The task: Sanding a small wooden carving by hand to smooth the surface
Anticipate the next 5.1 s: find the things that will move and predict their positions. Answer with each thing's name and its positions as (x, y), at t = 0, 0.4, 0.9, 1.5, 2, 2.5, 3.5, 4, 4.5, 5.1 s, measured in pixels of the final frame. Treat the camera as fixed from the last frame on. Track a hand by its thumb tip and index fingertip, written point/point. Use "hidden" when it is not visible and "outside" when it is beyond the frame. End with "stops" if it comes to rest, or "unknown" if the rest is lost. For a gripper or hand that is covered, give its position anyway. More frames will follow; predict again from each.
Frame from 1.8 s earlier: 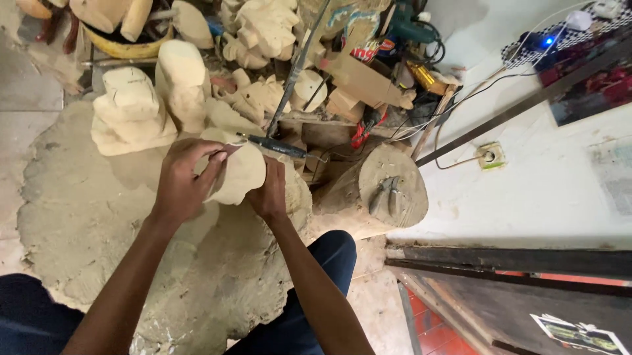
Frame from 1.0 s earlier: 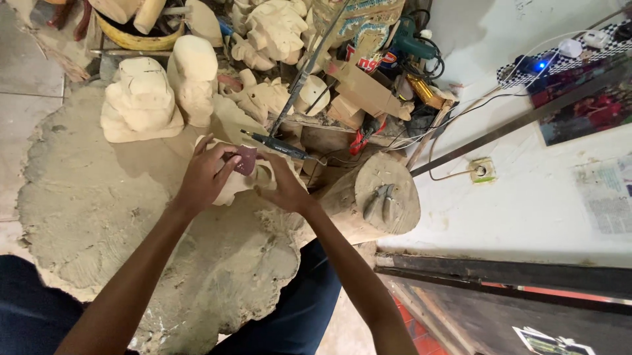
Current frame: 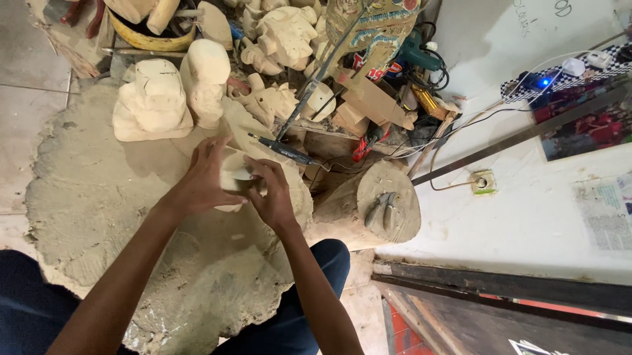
small pale wooden carving: (233, 176) (231, 177) (231, 177) (237, 179) (236, 179) (238, 177) (239, 170) stops
small piece of maroon sandpaper: (245, 177) (238, 183) (241, 177) (277, 176) (266, 173) (252, 176) (252, 190) (256, 187) (265, 195) (269, 190)
left hand: (250, 204)/(233, 136) (241, 208)/(231, 146) (245, 211)/(224, 145) (238, 213)/(226, 153) (244, 212)/(219, 154) (237, 205)/(238, 141) (248, 205)/(228, 146) (240, 208)/(238, 146) (242, 205)/(237, 146) (237, 205)/(233, 143)
right hand: (252, 184)/(247, 162) (237, 188)/(231, 175) (240, 177)/(233, 174) (274, 172)/(272, 166) (269, 176)/(264, 168) (253, 179)/(251, 171) (253, 191)/(246, 185) (254, 185)/(248, 181) (264, 190)/(258, 185) (268, 187)/(262, 179)

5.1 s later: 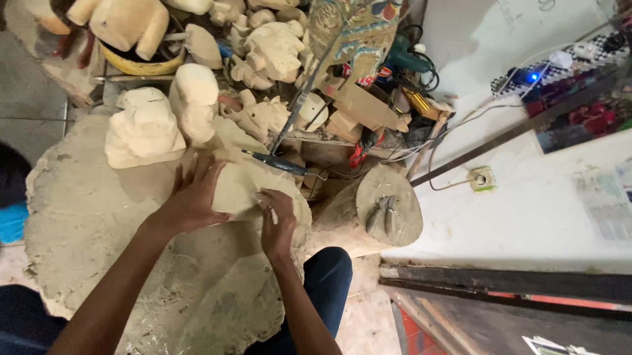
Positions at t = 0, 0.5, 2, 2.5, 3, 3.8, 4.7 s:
small pale wooden carving: (237, 189) (233, 191) (237, 174) (237, 184) (245, 183) (249, 181) (246, 187)
small piece of maroon sandpaper: (266, 204) (278, 207) (244, 189) (249, 185) (261, 189) (254, 193) (266, 187)
left hand: (235, 221)/(227, 160) (229, 223)/(221, 161) (250, 215)/(230, 141) (236, 229)/(246, 153) (252, 222)/(236, 154) (253, 220)/(242, 168) (250, 219)/(238, 165)
right hand: (264, 201)/(258, 193) (274, 198)/(270, 194) (245, 195)/(236, 188) (251, 187)/(244, 178) (260, 183)/(253, 177) (252, 196)/(244, 189) (269, 183)/(261, 174)

